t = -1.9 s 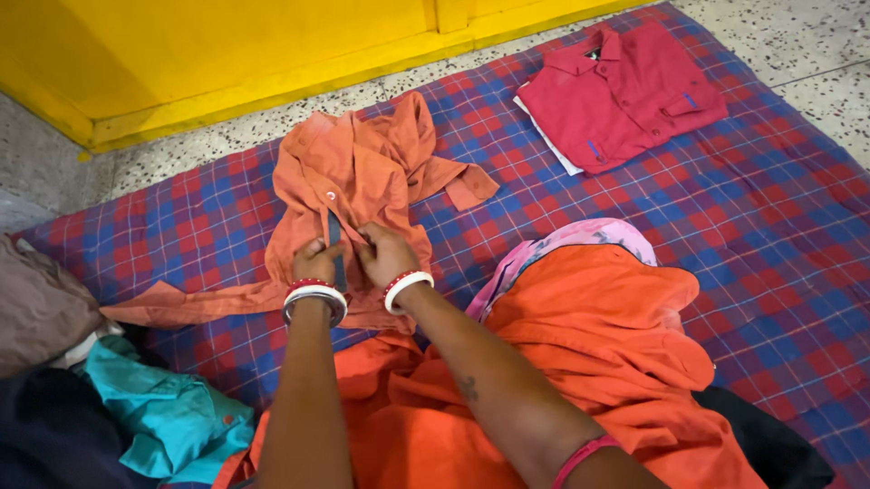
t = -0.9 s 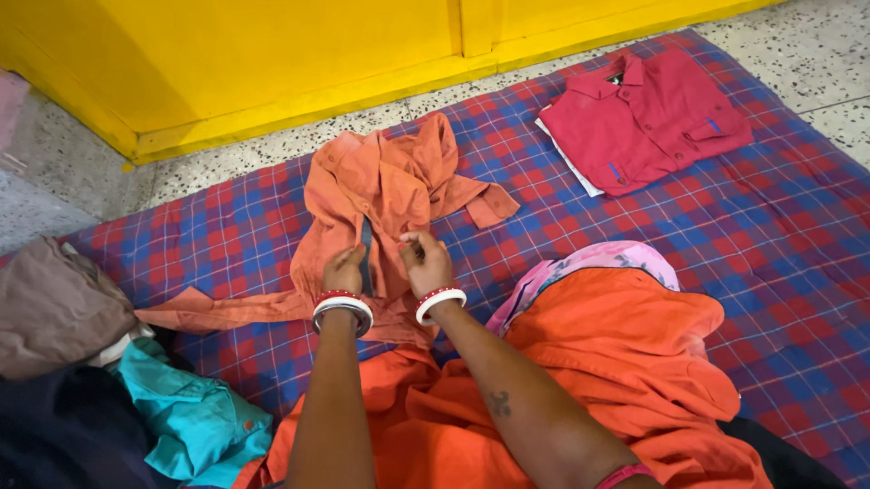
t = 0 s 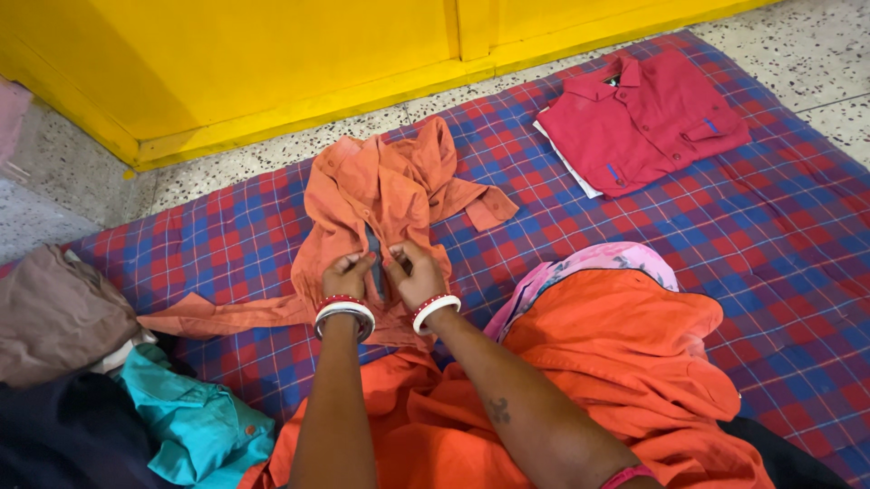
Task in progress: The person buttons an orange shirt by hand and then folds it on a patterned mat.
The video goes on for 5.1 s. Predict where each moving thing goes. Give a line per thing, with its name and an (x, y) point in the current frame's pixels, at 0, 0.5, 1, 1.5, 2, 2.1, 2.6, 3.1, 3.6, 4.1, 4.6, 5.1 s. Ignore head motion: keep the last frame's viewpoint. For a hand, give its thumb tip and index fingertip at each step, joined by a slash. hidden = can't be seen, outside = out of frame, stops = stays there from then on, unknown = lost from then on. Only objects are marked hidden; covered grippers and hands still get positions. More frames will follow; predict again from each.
orange button-up shirt: (381, 220) (380, 221) (407, 215) (399, 221) (368, 264) (360, 262) (391, 227) (396, 247) (395, 265) (393, 246) (332, 185) (375, 111)
left hand: (371, 256)/(367, 256) (378, 260)/(379, 258) (328, 213)/(326, 217) (282, 173)/(296, 175) (283, 175)/(294, 185) (279, 171)/(289, 176) (325, 210)/(333, 205) (352, 234)/(361, 228) (319, 228)/(305, 221) (328, 193)/(330, 195) outside outside
right hand: (387, 260)/(391, 255) (388, 264)/(390, 257) (352, 223)/(352, 216) (311, 204)/(305, 197) (335, 187)/(319, 154) (342, 198)/(324, 153) (399, 158)/(385, 154) (416, 193)/(409, 192) (381, 203)/(375, 190) (350, 176)/(337, 169) (331, 61)/(314, 47) outside

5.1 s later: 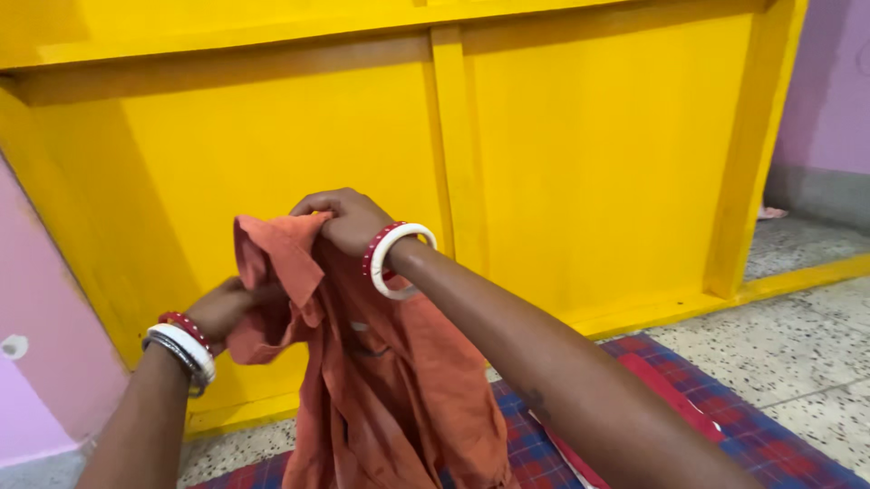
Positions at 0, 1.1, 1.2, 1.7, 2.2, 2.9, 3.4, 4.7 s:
orange button-up shirt: (381, 374) (340, 380) (345, 377) (339, 376) (333, 366) (347, 354) (329, 393) (358, 390)
left hand: (272, 282)/(284, 272) (264, 250)/(281, 246) (264, 250)/(283, 245) (252, 258)/(271, 261) (212, 248)/(221, 259) (256, 268)/(252, 277) (240, 275)/(244, 278) (253, 319)/(245, 324)
right hand: (327, 223)/(296, 218) (347, 278)/(349, 231) (343, 284)/(345, 219) (378, 256)/(371, 254) (364, 245)/(377, 254) (377, 235)/(380, 242) (406, 265)/(412, 264) (400, 305)/(412, 319)

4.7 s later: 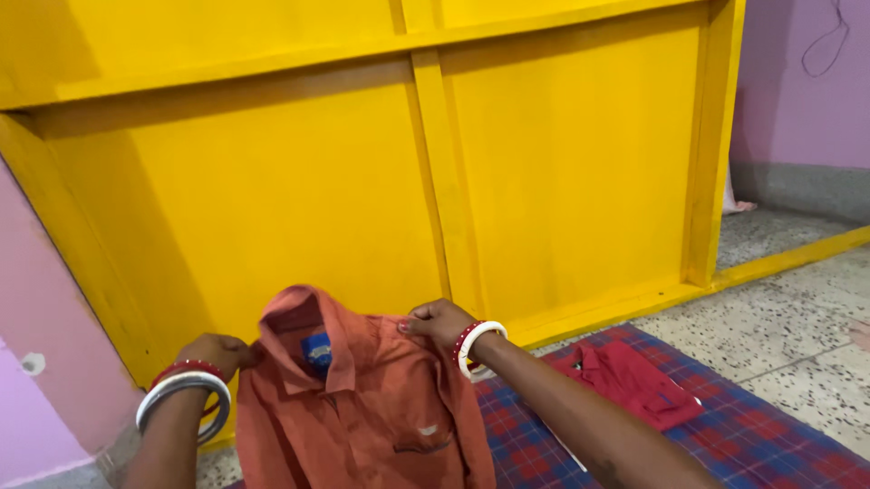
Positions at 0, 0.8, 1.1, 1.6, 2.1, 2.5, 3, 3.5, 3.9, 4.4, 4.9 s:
orange button-up shirt: (364, 414) (514, 292) (490, 411) (458, 452) (453, 481) (454, 475) (443, 477) (438, 471) (436, 459) (417, 469) (431, 481)
left hand: (257, 350)/(249, 356) (438, 181)/(434, 171) (352, 343)/(349, 320) (296, 465)/(301, 464) (311, 477)/(314, 468) outside outside outside outside/(380, 484) outside/(345, 485) outside
right hand: (401, 327)/(414, 340) (515, 124)/(503, 126) (414, 343)/(411, 348) outside outside (391, 485)/(390, 461) outside/(364, 471) (380, 483)/(377, 460) (394, 480)/(391, 455) (420, 460)/(419, 436) (431, 462)/(429, 439)

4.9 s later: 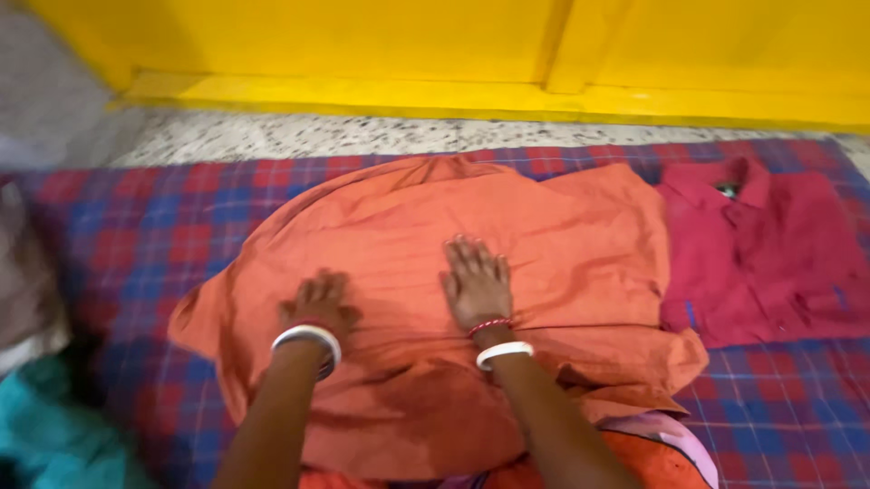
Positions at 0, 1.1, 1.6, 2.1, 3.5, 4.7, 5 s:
orange button-up shirt: (438, 292) (441, 282) (452, 280) (454, 293) (444, 307) (438, 291) (450, 287)
left hand: (356, 312)/(343, 273) (388, 275)/(380, 248) (424, 300)/(400, 263) (414, 340)/(402, 294) (322, 368)/(332, 355) (337, 360)/(337, 314) (397, 355)/(405, 311)
right hand: (444, 274)/(451, 241) (456, 299)/(458, 266) (460, 300)/(463, 268) (456, 305)/(461, 269) (468, 403)/(464, 363) (440, 353)/(429, 321) (559, 337)/(551, 312)

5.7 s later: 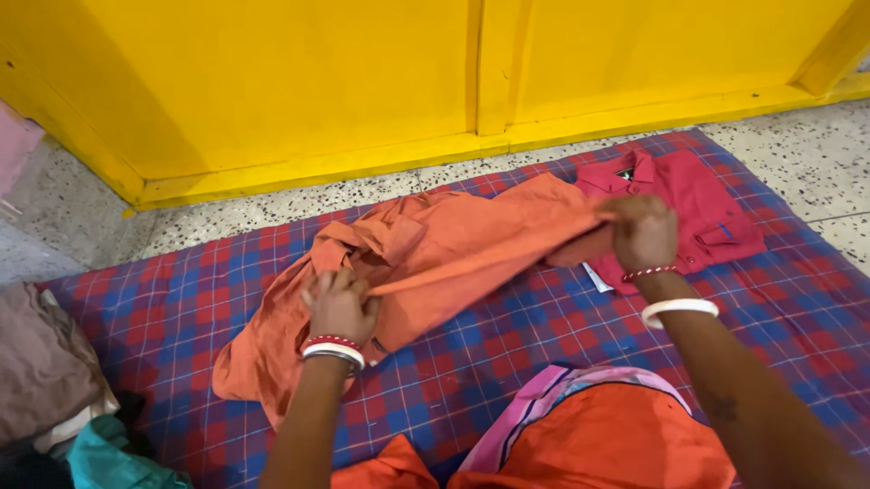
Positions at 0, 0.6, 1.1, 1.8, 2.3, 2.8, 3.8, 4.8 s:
orange button-up shirt: (428, 265) (445, 294) (447, 286) (444, 242) (454, 288) (461, 282) (449, 285) (441, 289)
left hand: (375, 303)/(368, 290) (410, 383)/(399, 378) (406, 380)/(394, 372) (312, 242)/(316, 236) (360, 370)/(366, 358) (383, 344)/(380, 333) (363, 338)/(360, 322) (277, 345)/(281, 333)
right hand: (619, 221)/(600, 215) (645, 309)/(632, 312) (612, 319)/(619, 302) (648, 137)/(652, 123) (646, 317)/(641, 322) (638, 284)/(639, 286) (409, 363)/(399, 345) (411, 342)/(389, 319)

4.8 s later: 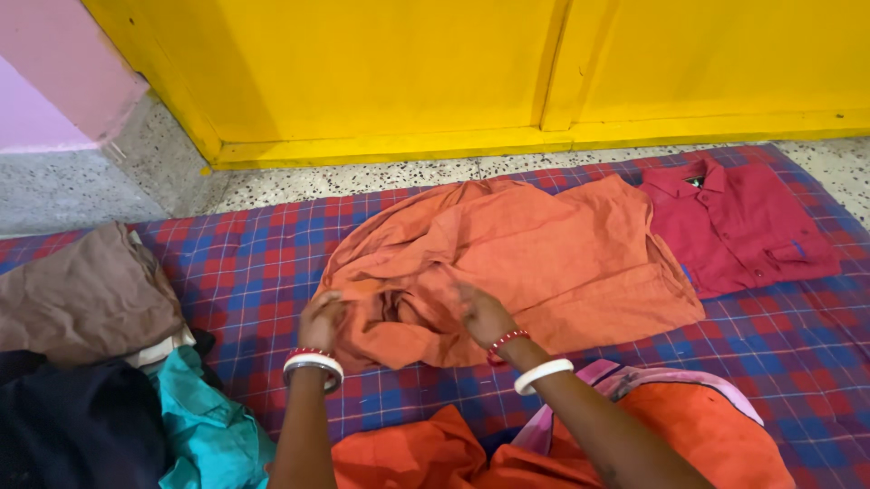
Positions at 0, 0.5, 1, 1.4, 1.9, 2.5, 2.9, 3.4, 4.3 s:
orange button-up shirt: (503, 272) (502, 271) (497, 269) (493, 266) (451, 277) (450, 286) (435, 282) (447, 283) (433, 290)
left hand: (338, 305)/(342, 295) (377, 322)/(388, 300) (345, 337)/(331, 311) (318, 316)/(313, 305) (256, 303)/(252, 292) (322, 337)/(335, 345) (320, 361)/(325, 339) (314, 344)/(306, 332) (411, 351)/(417, 339)
right hand: (468, 320)/(449, 294) (470, 244)/(459, 233) (475, 272)/(467, 247) (358, 352)/(351, 333) (297, 352)/(292, 344) (449, 258)/(453, 255) (402, 189)/(404, 177) (407, 303)/(412, 301) (483, 352)/(482, 339)

